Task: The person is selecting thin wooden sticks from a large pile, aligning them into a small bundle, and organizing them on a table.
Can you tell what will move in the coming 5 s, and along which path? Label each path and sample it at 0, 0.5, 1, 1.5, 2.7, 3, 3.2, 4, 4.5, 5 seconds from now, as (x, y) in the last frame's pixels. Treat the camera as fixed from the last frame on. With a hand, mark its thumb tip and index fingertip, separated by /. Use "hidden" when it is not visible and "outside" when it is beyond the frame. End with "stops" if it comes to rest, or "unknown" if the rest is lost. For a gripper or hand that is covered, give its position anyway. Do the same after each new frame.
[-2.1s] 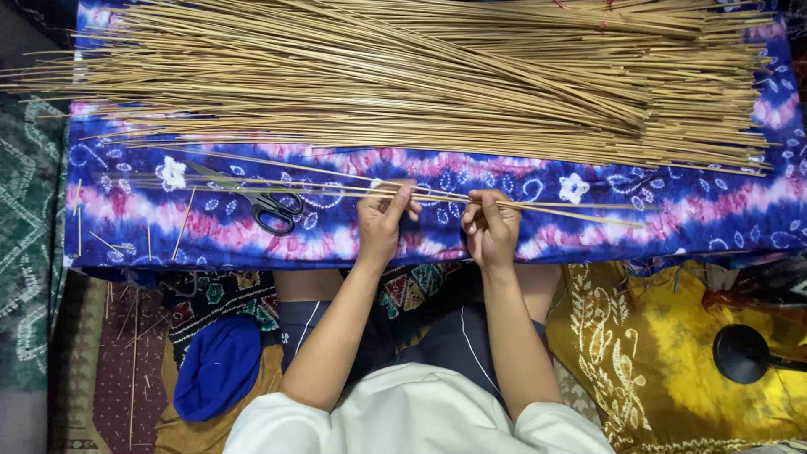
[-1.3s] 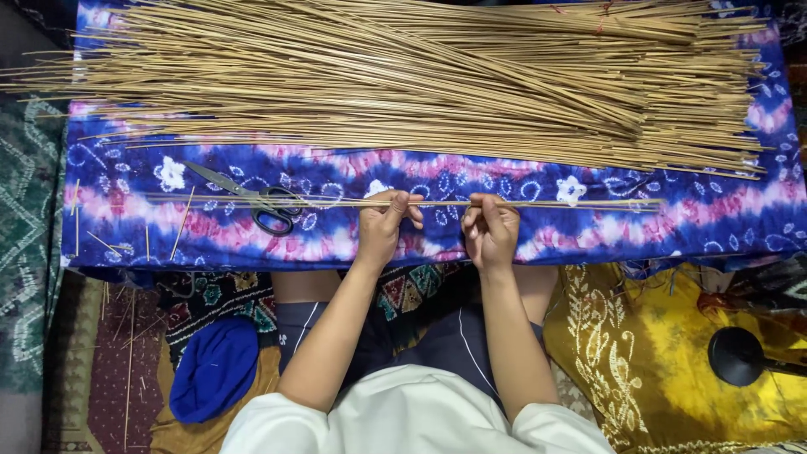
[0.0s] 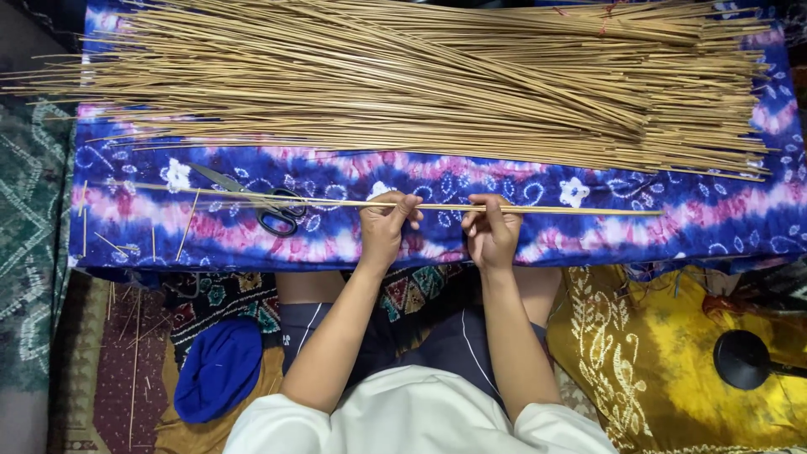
left hand: (414, 196)/(418, 204) (415, 195)/(418, 183) (408, 188)/(413, 193) (403, 184)/(410, 189) (397, 201)/(394, 199) (397, 209)/(399, 195) (404, 206)/(402, 188) (409, 140)/(405, 141) (381, 151)/(382, 152) (336, 175)/(343, 174)
right hand: (492, 199)/(475, 196) (490, 194)/(473, 194) (495, 194)/(465, 189) (487, 206)/(488, 178) (513, 205)/(510, 200) (517, 208)/(513, 203) (519, 201)/(518, 191) (485, 151)/(488, 140) (505, 146)/(505, 139) (549, 147)/(514, 143)

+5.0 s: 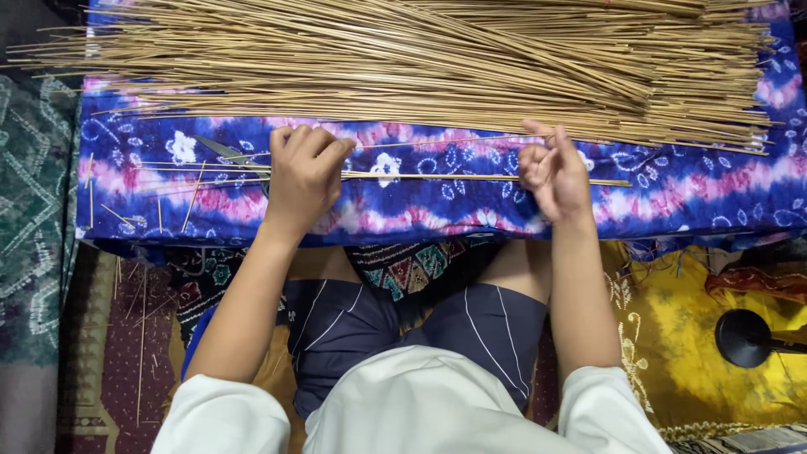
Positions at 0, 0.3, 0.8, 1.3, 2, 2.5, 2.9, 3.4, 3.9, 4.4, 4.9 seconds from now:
single thin wooden stick: (460, 140) (460, 138) (436, 162) (414, 178) (388, 180) stops
left hand: (345, 149)/(353, 148) (317, 142)/(309, 135) (414, 150)/(423, 155) (405, 173)/(415, 174) (419, 177)/(427, 176) (408, 173)/(417, 173) (421, 180)/(429, 180) (411, 174)/(418, 174) stops
right hand: (562, 125)/(525, 121) (576, 130)/(556, 129) (519, 161)/(497, 162) (499, 174)/(481, 174) (493, 178)/(484, 174) (497, 175)/(488, 175) (472, 188)/(465, 185) (496, 176)/(495, 178) (484, 182)/(487, 183) (475, 190)/(486, 187) (483, 183)/(486, 182)

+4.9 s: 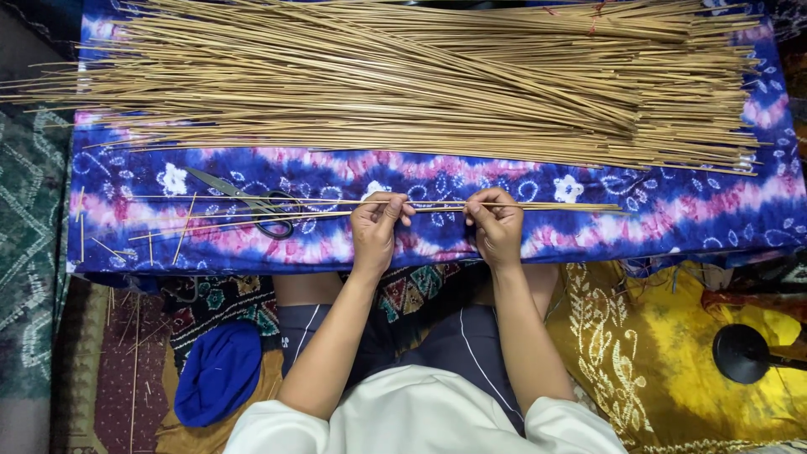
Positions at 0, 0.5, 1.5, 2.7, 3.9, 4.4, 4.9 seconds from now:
single thin wooden stick: (373, 202) (375, 202) (374, 201) (374, 200) (375, 203) (371, 215) (370, 220)
left hand: (400, 196)/(406, 197) (404, 199)/(410, 201) (403, 198)/(409, 202) (402, 198)/(410, 201) (396, 200)/(410, 205) (421, 216)/(422, 212) (433, 227)/(437, 224)
right hand: (471, 203)/(474, 202) (460, 214)/(472, 214) (461, 215)/(478, 217) (463, 216)/(478, 218) (460, 224)/(474, 225) (462, 218)/(481, 221) (456, 222)/(468, 224)

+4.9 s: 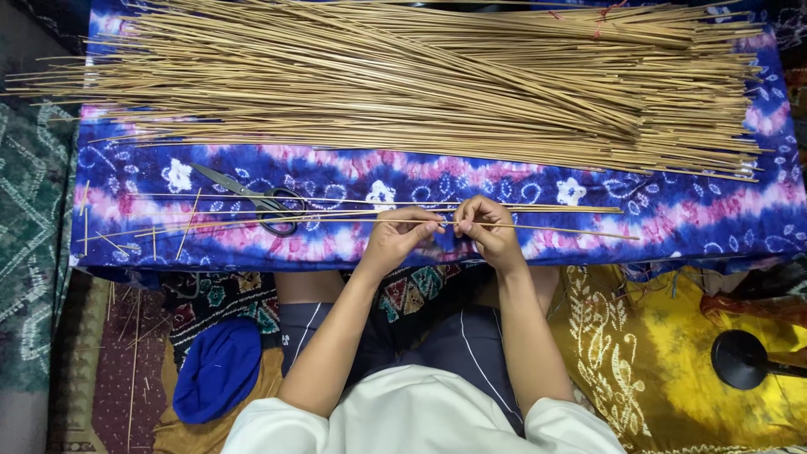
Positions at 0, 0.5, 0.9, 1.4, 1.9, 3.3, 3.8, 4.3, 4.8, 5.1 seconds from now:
single thin wooden stick: (373, 219) (373, 218) (378, 213) (376, 215) (374, 214) (373, 213) (373, 213) (372, 210) (371, 204) (361, 200)
left hand: (436, 227)/(440, 224) (433, 221)/(436, 222) (429, 219)/(432, 224) (429, 219)/(434, 221) (429, 218)/(434, 220) (428, 215)/(433, 217) (429, 217)/(434, 218) (421, 211)/(427, 212) (416, 206)/(422, 208) (400, 198)/(407, 199)
right hand: (459, 222)/(470, 225) (459, 224)/(479, 227) (457, 226)/(469, 226) (455, 227)/(467, 227) (456, 225)/(472, 225) (453, 225)/(462, 224) (455, 227)/(473, 230) (459, 221)/(473, 223) (457, 220)/(471, 223) (486, 206)/(482, 206)

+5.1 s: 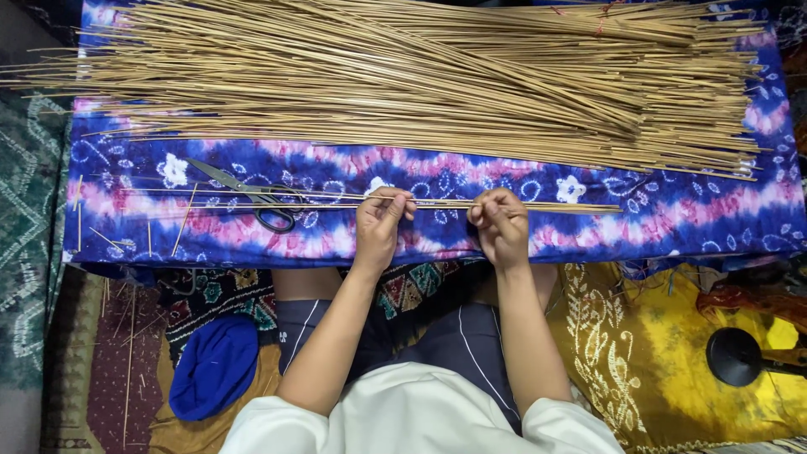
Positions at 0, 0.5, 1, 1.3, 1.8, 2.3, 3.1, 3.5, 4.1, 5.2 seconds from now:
single thin wooden stick: (363, 197) (364, 194) (396, 197) (411, 199) (408, 200) (426, 200) (411, 203) (410, 204) (413, 212) (408, 211)
left hand: (403, 195)/(410, 196) (396, 193)/(404, 190) (403, 193)/(410, 189) (395, 190)/(406, 187) (411, 196)/(419, 192) (415, 201)/(423, 195) (421, 204)/(430, 199) (422, 204)/(431, 199) (431, 211)/(440, 205) (434, 216)/(437, 205)
right hand: (489, 204)/(486, 204) (514, 195)/(500, 197) (500, 196)/(485, 197) (514, 193)/(490, 192) (496, 197)/(479, 196) (517, 192)/(504, 192) (504, 195)/(488, 194) (487, 200)/(477, 197) (477, 200)/(476, 203) (499, 199)/(473, 206)

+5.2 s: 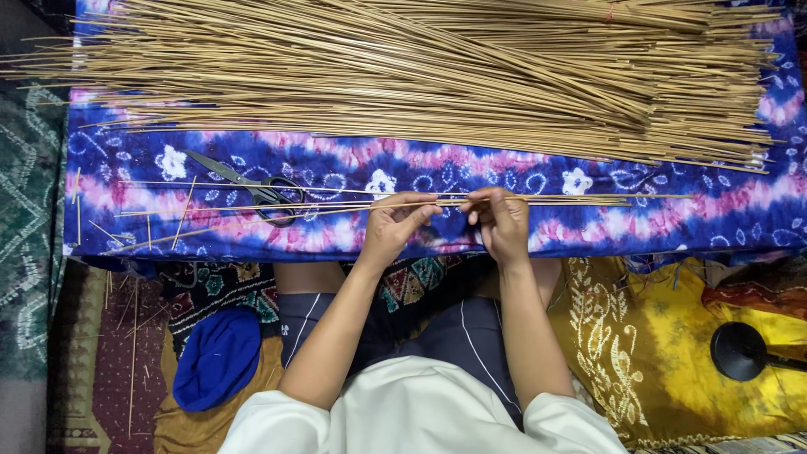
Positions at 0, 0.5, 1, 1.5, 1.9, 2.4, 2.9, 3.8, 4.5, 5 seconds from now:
single thin wooden stick: (406, 204) (401, 208) (397, 208) (393, 214) (383, 224) stops
left hand: (432, 209)/(436, 198) (434, 210)/(433, 203) (417, 193)/(428, 207) (434, 212)/(435, 208) (439, 222)/(428, 220) (438, 221)/(426, 222) stops
right hand: (499, 191)/(472, 198) (478, 199)/(458, 203) (475, 201)/(453, 205) (480, 197)/(456, 203) (474, 200)/(453, 210) stops

